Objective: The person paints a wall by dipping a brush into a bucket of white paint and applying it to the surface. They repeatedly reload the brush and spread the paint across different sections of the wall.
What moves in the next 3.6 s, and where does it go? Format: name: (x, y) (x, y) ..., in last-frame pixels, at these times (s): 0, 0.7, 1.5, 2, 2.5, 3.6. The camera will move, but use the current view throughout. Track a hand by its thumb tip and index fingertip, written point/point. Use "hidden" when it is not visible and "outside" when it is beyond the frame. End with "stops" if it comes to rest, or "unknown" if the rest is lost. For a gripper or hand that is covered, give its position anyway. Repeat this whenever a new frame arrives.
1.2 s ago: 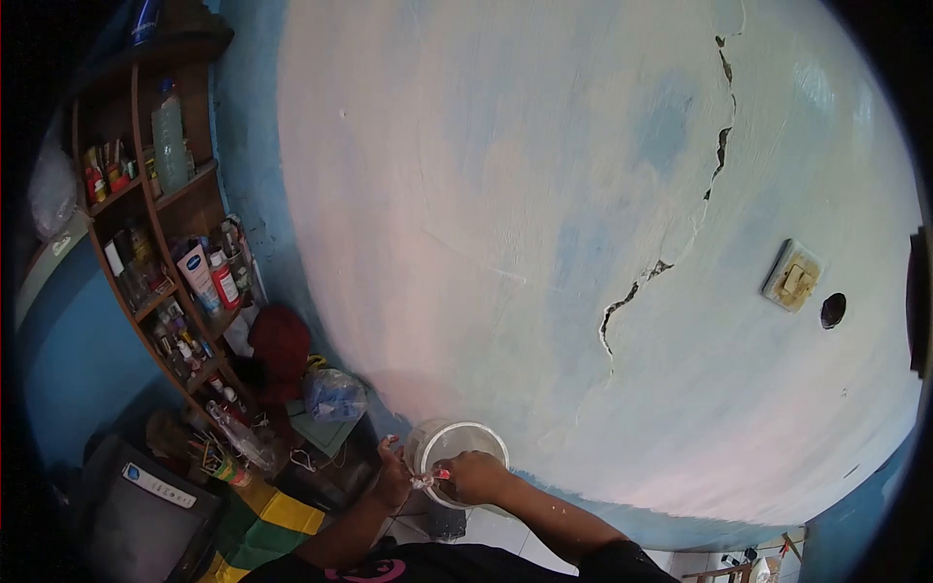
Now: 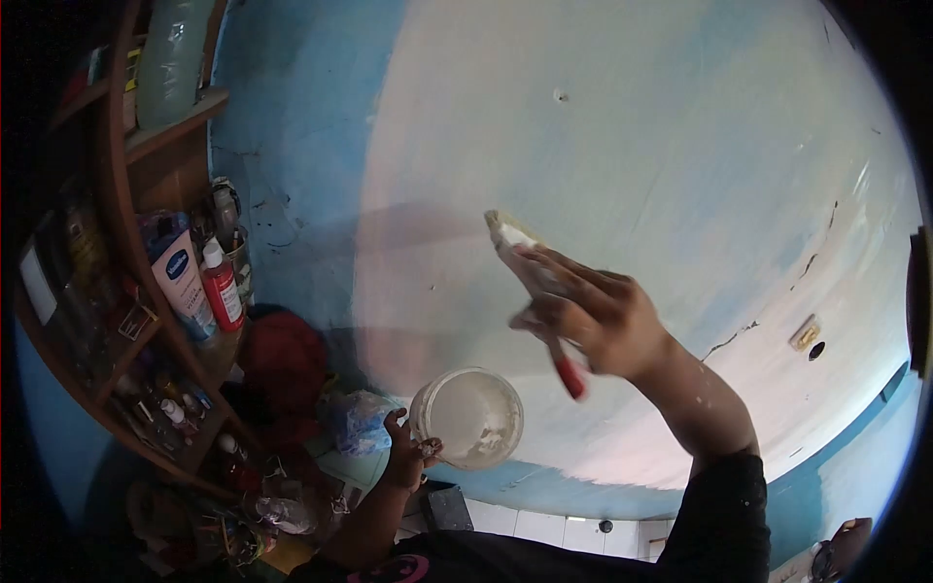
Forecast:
white plastic paint bucket: (469, 418) (441, 434) (426, 439) (421, 455) (422, 458) (504, 476)
paintbrush with red-tipped handle: (535, 291) (508, 276) (468, 353) (472, 350) (572, 224) (695, 389)
left hand: (437, 442)/(406, 413) (416, 458)/(384, 432) (402, 465)/(369, 441) (400, 478)/(369, 454) (397, 481)/(369, 455) (484, 488)/(460, 471)
right hand: (537, 316)/(531, 301) (508, 292)/(492, 279) (480, 364)/(459, 350) (467, 364)/(460, 350) (563, 226)/(552, 217) (687, 395)/(687, 384)

